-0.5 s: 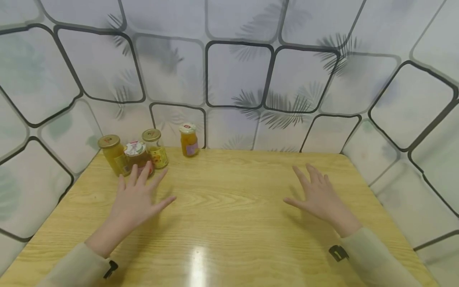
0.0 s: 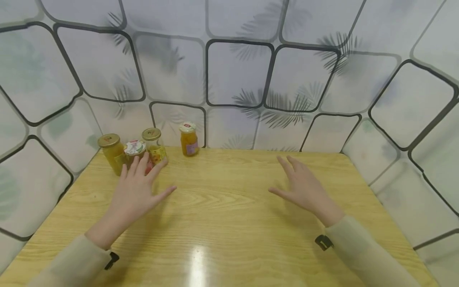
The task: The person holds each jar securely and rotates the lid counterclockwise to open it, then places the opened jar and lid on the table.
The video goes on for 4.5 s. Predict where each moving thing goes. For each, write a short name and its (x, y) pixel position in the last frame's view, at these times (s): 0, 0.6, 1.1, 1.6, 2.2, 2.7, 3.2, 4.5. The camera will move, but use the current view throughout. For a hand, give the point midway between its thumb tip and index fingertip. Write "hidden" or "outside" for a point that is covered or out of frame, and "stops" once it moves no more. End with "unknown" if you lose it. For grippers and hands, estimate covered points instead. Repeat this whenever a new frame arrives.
left hand: (171, 172) (163, 159) (147, 151) (125, 146) (103, 142) (104, 148) (112, 153) (120, 156)
right hand: (274, 172) (249, 164) (235, 161) (220, 166) (204, 168) (199, 167) (191, 170) (183, 184)

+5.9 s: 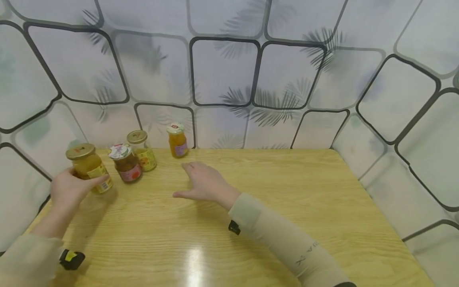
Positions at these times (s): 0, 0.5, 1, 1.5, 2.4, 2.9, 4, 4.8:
tall glass jar of yellow fruit: (90, 170) (94, 168) (111, 160) (137, 148) (187, 144) (203, 149) (216, 152) (219, 154)
gold metal jar lid: (80, 151) (84, 146) (102, 138) (130, 126) (185, 122) (203, 129) (216, 132) (221, 135)
left hand: (98, 173) (103, 171) (120, 162) (143, 154) (191, 148) (207, 153) (220, 154) (222, 156)
right hand: (178, 178) (182, 168) (184, 153) (189, 141) (197, 124) (200, 124) (211, 126) (214, 132)

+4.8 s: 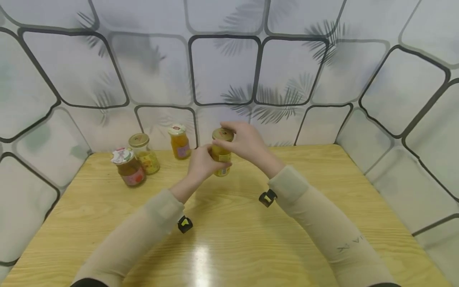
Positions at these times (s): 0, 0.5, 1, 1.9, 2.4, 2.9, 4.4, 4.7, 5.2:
gold metal jar lid: (223, 135) (222, 137) (222, 137) (223, 139) (223, 139) (224, 140) (228, 135) (229, 133) (232, 126)
right hand: (217, 133) (216, 135) (217, 135) (216, 138) (217, 139) (220, 139) (225, 136) (225, 134) (228, 127)

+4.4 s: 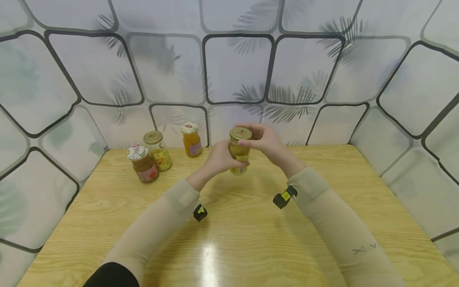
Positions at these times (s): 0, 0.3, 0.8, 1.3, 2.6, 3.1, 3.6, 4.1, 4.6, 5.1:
tall glass jar of yellow fruit: (239, 154) (239, 153) (236, 149) (233, 144) (231, 145) (232, 148) (231, 152) stops
gold metal jar lid: (240, 133) (241, 132) (244, 125) (251, 121) (260, 139) (259, 147) (253, 154) (253, 160) (254, 164) (253, 165)
left hand: (246, 155) (245, 154) (242, 152) (239, 147) (235, 148) (237, 150) (236, 153) stops
right hand: (237, 134) (237, 132) (241, 126) (247, 122) (257, 139) (256, 147) (251, 154) (251, 161) (252, 165) (252, 165)

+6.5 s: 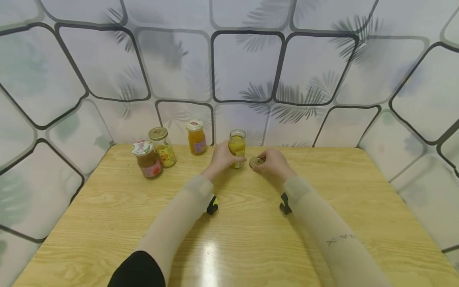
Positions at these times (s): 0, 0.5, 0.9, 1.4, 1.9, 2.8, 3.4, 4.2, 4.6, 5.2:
left hand: (241, 152) (241, 153) (241, 152) (241, 150) (232, 135) (200, 113) (194, 120) (199, 133) (200, 136) (200, 138)

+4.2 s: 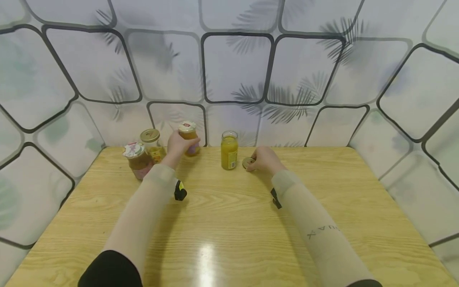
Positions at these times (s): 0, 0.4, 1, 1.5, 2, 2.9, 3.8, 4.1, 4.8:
orange jam jar with white lid and purple label: (189, 139) (189, 139) (190, 139) (190, 140) (190, 140) (192, 136) (199, 133) (205, 135) (218, 144)
left hand: (192, 134) (192, 137) (193, 139) (193, 142) (194, 142) (196, 138) (206, 136) (212, 139) (226, 148)

